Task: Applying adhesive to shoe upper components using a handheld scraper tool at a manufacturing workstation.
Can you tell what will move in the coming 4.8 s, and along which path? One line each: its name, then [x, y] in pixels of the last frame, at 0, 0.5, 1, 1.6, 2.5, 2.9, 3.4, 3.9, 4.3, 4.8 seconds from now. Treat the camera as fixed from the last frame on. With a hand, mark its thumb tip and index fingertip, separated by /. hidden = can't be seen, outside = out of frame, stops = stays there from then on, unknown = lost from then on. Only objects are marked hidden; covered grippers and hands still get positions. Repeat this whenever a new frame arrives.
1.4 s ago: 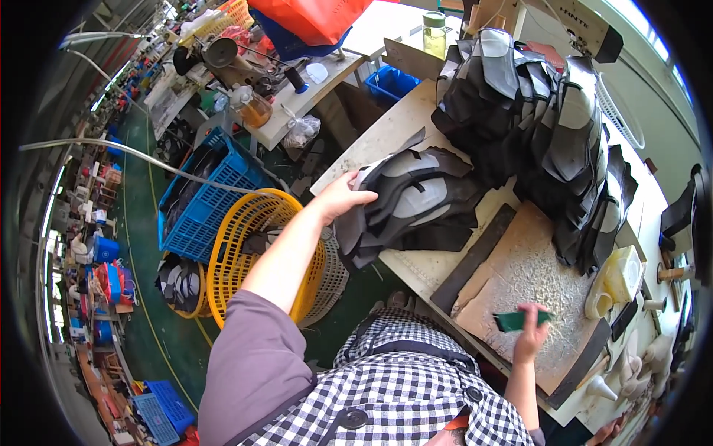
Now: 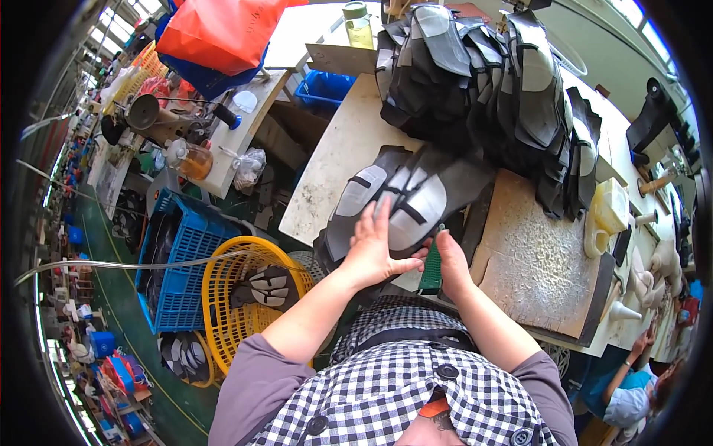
green glue scraper: [431, 268] [441, 273] [478, 277] [530, 293] [590, 302] [610, 247] [576, 257] [538, 221] [539, 232] [608, 249]
stack of shoe uppers: [426, 203] [426, 227] [462, 228] [504, 247] [502, 260] stops
left hand: [418, 264]/[384, 198] [385, 214]/[386, 214] [417, 232]/[413, 208] [505, 250]/[504, 234] [514, 285]/[523, 274] [519, 264]/[521, 249] [512, 263]/[495, 218] [513, 274]/[497, 221] [511, 274]/[502, 221] [505, 265]/[498, 227]
right hand: [438, 232]/[422, 238] [458, 231]/[428, 237] [493, 246]/[462, 240] [508, 311]/[514, 278] [603, 287]/[591, 284] [616, 244]/[618, 239] [587, 246]/[584, 246] [543, 216]/[545, 211] [544, 230]/[545, 224] [610, 249]/[615, 244]

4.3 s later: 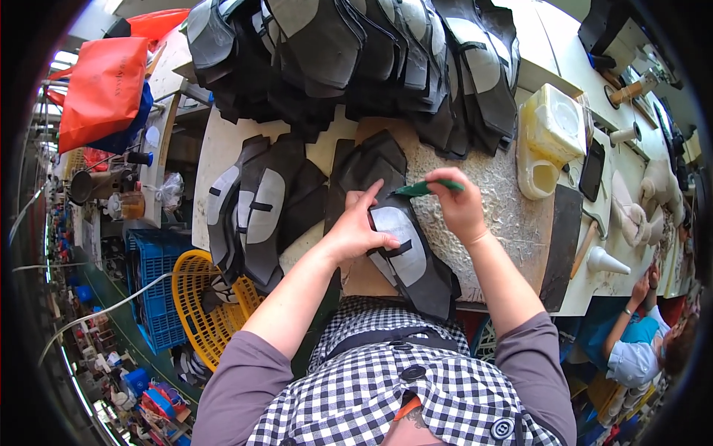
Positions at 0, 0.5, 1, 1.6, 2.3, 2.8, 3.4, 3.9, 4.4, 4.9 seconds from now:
green glue scraper: [426, 188] [558, 189] [487, 212] [459, 278] [461, 285] [433, 235] [451, 273] [495, 264] [554, 196] [419, 172]
black and grey shoe upper: [399, 236] [399, 236] [399, 236] [399, 236] [400, 234] [397, 232] [393, 232] [468, 49] [466, 65] [466, 65]
left hand: [398, 249]/[381, 183] [389, 238]/[371, 195] [386, 244]/[372, 217] [390, 241]/[373, 215] [399, 263]/[391, 254] [398, 261]/[394, 253] [392, 257]/[403, 250] [480, 73]/[457, 52] [381, 202]/[377, 179] [388, 215]/[371, 160]
right hand: [434, 184]/[431, 177] [560, 188]/[568, 181] [496, 202]/[494, 191] [462, 274]/[459, 271] [464, 283]/[463, 280] [438, 225]/[442, 217] [463, 278]/[467, 273] [496, 264]/[501, 259] [561, 186]/[564, 183] [424, 164]/[428, 155]

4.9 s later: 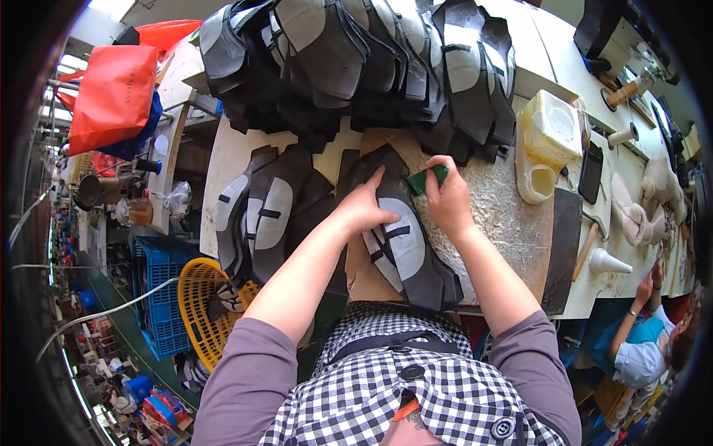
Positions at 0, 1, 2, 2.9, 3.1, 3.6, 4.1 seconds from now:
green glue scraper: [426, 178] [563, 189] [459, 278] [458, 268] [455, 272] [562, 213] [517, 209]
black and grey shoe upper: [403, 234] [403, 234] [403, 234] [400, 232] [381, 221] [479, 78] [486, 76]
left hand: [395, 221]/[379, 168] [396, 236]/[370, 204] [395, 238]/[377, 232] [402, 256]/[410, 256] [365, 243]/[376, 225] [474, 93]/[445, 71] [374, 213]/[364, 180]
right hand: [430, 171]/[434, 162] [568, 186]/[570, 180] [462, 275]/[458, 269] [463, 262]/[461, 258] [458, 271]/[457, 265] [561, 212]/[569, 206] [523, 199]/[525, 194]

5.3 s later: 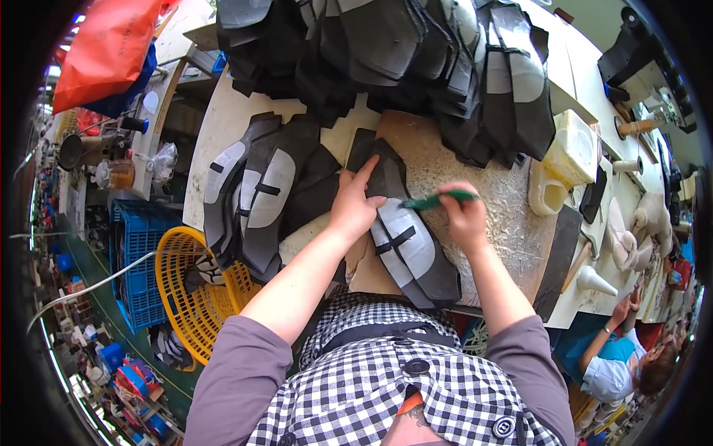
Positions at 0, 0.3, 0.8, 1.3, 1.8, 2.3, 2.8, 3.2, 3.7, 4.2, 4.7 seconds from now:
green glue scraper: [438, 201] [443, 226] [567, 207] [456, 208] [464, 257] [467, 240] [435, 224] [484, 221] [520, 249] [560, 285] [546, 308]
black and grey shoe upper: [407, 234] [407, 234] [407, 234] [407, 234] [407, 234] [405, 229] [406, 227] [405, 228] [416, 185] [487, 181] [570, 217]
black and grey shoe upper: hidden hidden hidden hidden hidden hidden hidden hidden [438, 279] [569, 318] [533, 337]
left hand: [383, 204]/[377, 159] [375, 198]/[371, 153] [378, 215]/[359, 191] [391, 236]/[359, 211] [392, 238]/[361, 214] [403, 250]/[391, 242] [406, 244]/[409, 236] [414, 251]/[420, 249] [410, 216]/[428, 167] [497, 223]/[511, 192] [555, 296]/[594, 259]
right hand: [443, 199]/[443, 189] [450, 230]/[454, 220] [571, 204]/[574, 199] [465, 198]/[461, 190] [467, 255]/[464, 253] [470, 233]/[475, 224] [444, 213]/[447, 203] [489, 215]/[494, 206] [444, 271]/[445, 262] [547, 285]/[542, 262] [528, 331]/[520, 321]

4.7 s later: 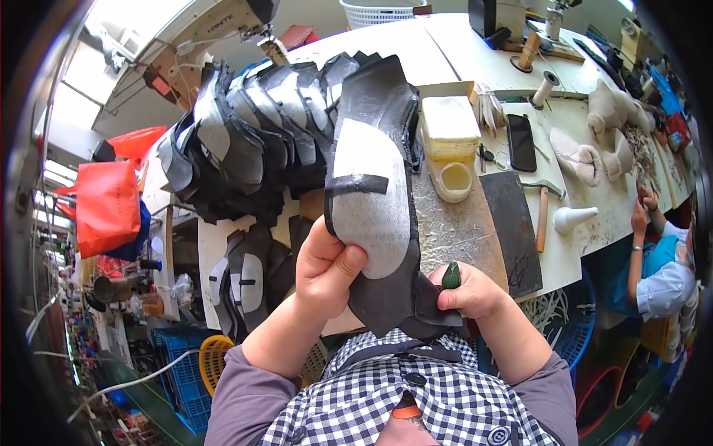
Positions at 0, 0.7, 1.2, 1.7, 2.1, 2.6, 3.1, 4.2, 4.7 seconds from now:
green glue scraper: [451, 275] [471, 295] [457, 300] [417, 305] [449, 264] [476, 171] [350, 226] [386, 259] [413, 289]
black and grey shoe upper: [373, 195] [206, 91] [228, 148] stops
black and grey shoe upper: [432, 307] [397, 309] [399, 316] [332, 313] [352, 280] stops
left hand: [364, 259]/[369, 213] [189, 117]/[189, 93] [380, 297]/[389, 324] [316, 322]/[321, 291] [340, 272]/[310, 250] [343, 273]/[321, 242] stops
right hand: [437, 304]/[433, 299] [457, 305]/[455, 298] [449, 310]/[449, 298] [407, 321]/[396, 314] [442, 238]/[442, 240] [475, 165]/[477, 155] [349, 225]/[349, 215] [382, 256]/[377, 249] [419, 291]/[405, 287]

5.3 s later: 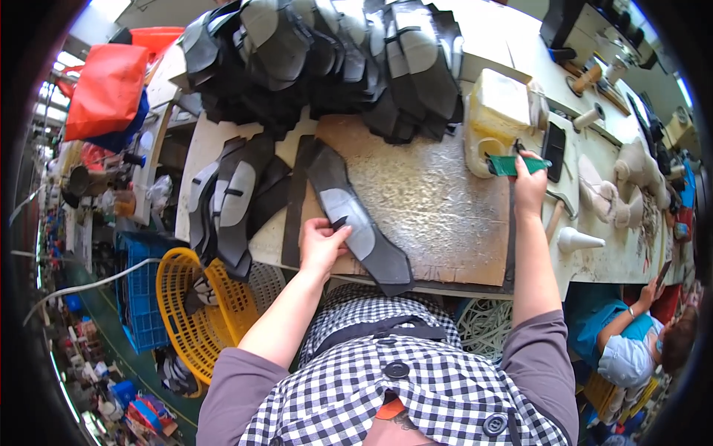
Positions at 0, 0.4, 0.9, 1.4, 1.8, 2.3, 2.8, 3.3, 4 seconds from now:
green glue scraper: [516, 166] [382, 203] [426, 222] [368, 191] [388, 221] [405, 261] [469, 211] [508, 172] [353, 160]
black and grey shoe upper: [350, 220] [350, 220] [355, 218] [355, 219] [353, 219] [328, 216] [394, 43] [404, 48] [404, 48]
left hand: [350, 227]/[330, 222] [354, 227]/[333, 221] [355, 231]/[350, 223] [357, 234]/[356, 227] [363, 236]/[367, 236] [322, 225]/[327, 219] [359, 32]/[340, 31] [317, 188]/[315, 170] [334, 195]/[327, 158]
right hand: [518, 156]/[520, 152] [386, 197]/[385, 188] [423, 219]/[423, 212] [370, 183]/[369, 172] [387, 224]/[378, 215] [412, 260]/[397, 253] [468, 211]/[470, 201] [508, 160]/[507, 156] [352, 158]/[350, 148]

